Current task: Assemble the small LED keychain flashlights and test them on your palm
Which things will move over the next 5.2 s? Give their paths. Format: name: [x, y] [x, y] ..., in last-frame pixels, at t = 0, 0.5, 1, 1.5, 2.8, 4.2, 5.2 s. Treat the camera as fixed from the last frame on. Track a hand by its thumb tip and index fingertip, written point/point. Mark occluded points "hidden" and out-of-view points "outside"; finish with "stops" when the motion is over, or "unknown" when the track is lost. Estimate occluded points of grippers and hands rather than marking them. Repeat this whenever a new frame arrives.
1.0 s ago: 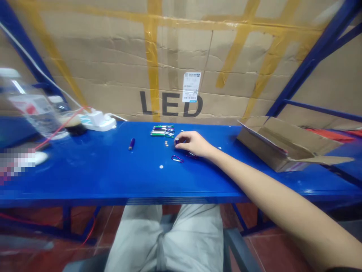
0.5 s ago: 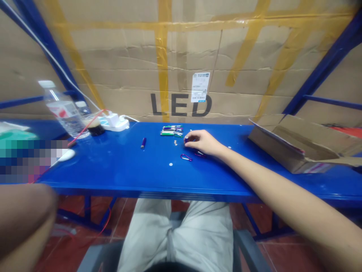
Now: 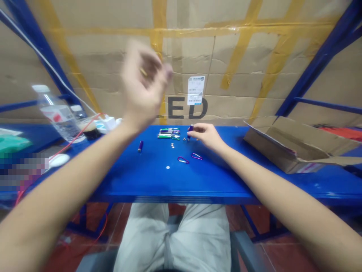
purple mini flashlight: [189, 131] [185, 133] [175, 128] [173, 127] [171, 129] [183, 135] [183, 137]
right hand: [187, 134]/[189, 133] [185, 136]/[184, 138] [190, 140]/[187, 136] [190, 141]/[189, 141] [191, 143]/[190, 143] [188, 134]/[188, 134] [188, 141]/[193, 146]

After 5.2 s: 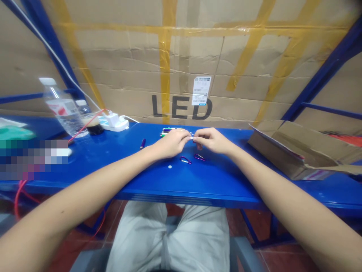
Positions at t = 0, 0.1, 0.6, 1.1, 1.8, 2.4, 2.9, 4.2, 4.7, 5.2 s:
purple mini flashlight: [187, 136] [187, 136] [188, 136] [190, 137] [190, 135] [180, 132] [180, 130] [178, 144] stops
purple carabiner clip: [186, 160] [186, 160] [186, 160] [186, 160] [186, 160] [186, 160] [186, 160] [185, 148] stops
flashlight end cap with key chain: [192, 137] [192, 138] [192, 138] [194, 138] [194, 135] [190, 134] hidden [182, 146] stops
left hand: [189, 137]/[191, 141] [190, 139]/[192, 141] [189, 138]/[191, 141] [191, 138]/[192, 141] [190, 136]/[192, 138] [189, 134]/[188, 130] [181, 131]/[181, 131] [179, 147]/[180, 150] [178, 147]/[178, 149] [181, 147]/[183, 142]
right hand: [192, 140]/[197, 145] [192, 140]/[197, 145] [192, 141]/[197, 145] [194, 138]/[201, 141] [195, 135]/[200, 139] [192, 137]/[196, 141] [185, 153]/[187, 151] [186, 150]/[185, 150] [188, 148]/[185, 150] [186, 149]/[184, 154]

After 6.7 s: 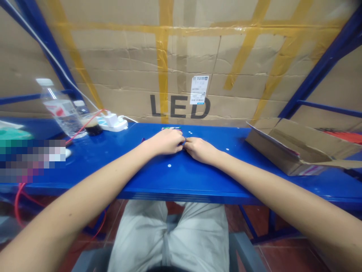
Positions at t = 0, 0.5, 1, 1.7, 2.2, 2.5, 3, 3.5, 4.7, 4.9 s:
purple mini flashlight: hidden [176, 138] [176, 132] [185, 135] [184, 136] stops
flashlight end cap with key chain: hidden [180, 142] [184, 136] hidden hidden hidden hidden hidden hidden hidden
left hand: [181, 145]/[179, 147] [178, 142]/[180, 142] [182, 136]/[181, 132] [185, 123]/[189, 119] [170, 108]/[185, 116] [170, 108]/[187, 118] [165, 105]/[187, 118] stops
right hand: [185, 147]/[186, 151] [187, 145]/[186, 149] [185, 140]/[185, 138] [185, 136]/[187, 140] [187, 138]/[184, 142] [184, 141]/[182, 144] stops

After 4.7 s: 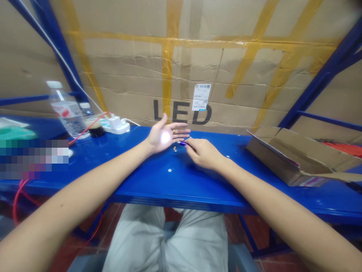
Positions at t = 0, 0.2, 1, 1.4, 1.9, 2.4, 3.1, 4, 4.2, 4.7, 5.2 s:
purple mini flashlight: [184, 143] [184, 143] [185, 142] [185, 143] [184, 143] [186, 142] [187, 142] [178, 134] [171, 134] [169, 142] [166, 142]
flashlight end cap with key chain: hidden hidden hidden hidden hidden hidden hidden [185, 135] [179, 134] [176, 143] [174, 143]
left hand: [166, 111]/[188, 125] [166, 111]/[188, 125] [166, 112]/[188, 125] [166, 112]/[188, 125] [166, 112]/[189, 126] [166, 112]/[188, 126] [168, 112]/[189, 127] [174, 137]/[173, 134] [166, 136]/[167, 133] [162, 142]/[163, 142] [160, 139]/[155, 138]
right hand: [186, 146]/[182, 147] [186, 146]/[183, 148] [187, 146]/[185, 148] [186, 146]/[184, 148] [186, 146]/[184, 147] [187, 145]/[186, 147] [188, 144]/[185, 146] [187, 138]/[183, 133] [184, 134]/[179, 135] [179, 142]/[177, 144] [184, 137]/[182, 139]

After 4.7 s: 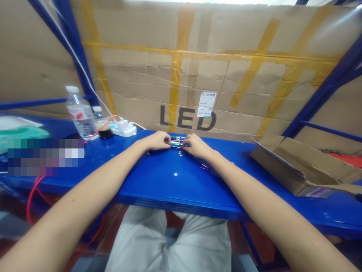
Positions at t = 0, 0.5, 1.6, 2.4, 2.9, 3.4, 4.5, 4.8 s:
purple mini flashlight: [149, 152] [149, 152] [191, 137] [188, 146] [188, 146] [188, 145] [188, 142] [189, 142]
silver button battery: hidden [180, 152] hidden hidden hidden [183, 142] stops
left hand: [168, 146]/[169, 146] [166, 143]/[161, 142] [179, 149]/[182, 151] [171, 152]/[170, 152] [171, 153]/[172, 153] [181, 144]/[184, 144] [186, 143]/[189, 142] [186, 143]/[188, 142]
right hand: [184, 147]/[182, 148] [189, 142]/[187, 144] [187, 141]/[186, 142] [186, 153]/[185, 151] [185, 153]/[184, 152] [186, 151]/[183, 150] [188, 144]/[181, 144] [188, 144]/[181, 143]

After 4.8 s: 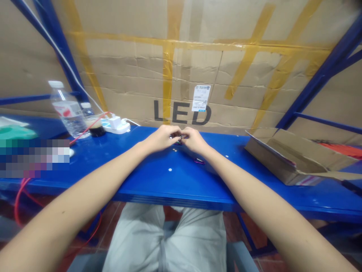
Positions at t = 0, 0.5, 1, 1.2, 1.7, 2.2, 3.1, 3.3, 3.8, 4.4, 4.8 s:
purple mini flashlight: [183, 137] [184, 136] [184, 134] [184, 135] [184, 142] stops
silver button battery: [174, 149] [174, 149] [174, 149] [174, 149] [174, 149] [173, 148] [181, 144] [181, 144] hidden hidden hidden
left hand: [180, 138]/[182, 137] [179, 137]/[181, 138] [179, 137]/[180, 137] [178, 136]/[179, 135] [172, 148]/[175, 151] [170, 149]/[172, 150] [182, 146]/[181, 145] [181, 146]/[182, 144] [174, 147]/[178, 149] [172, 150]/[171, 151] [170, 151]/[173, 152]
right hand: [182, 139]/[176, 139] [183, 138]/[178, 139] [183, 137]/[178, 136] [183, 137]/[178, 135] [181, 150]/[178, 148] [184, 151]/[177, 152] stops

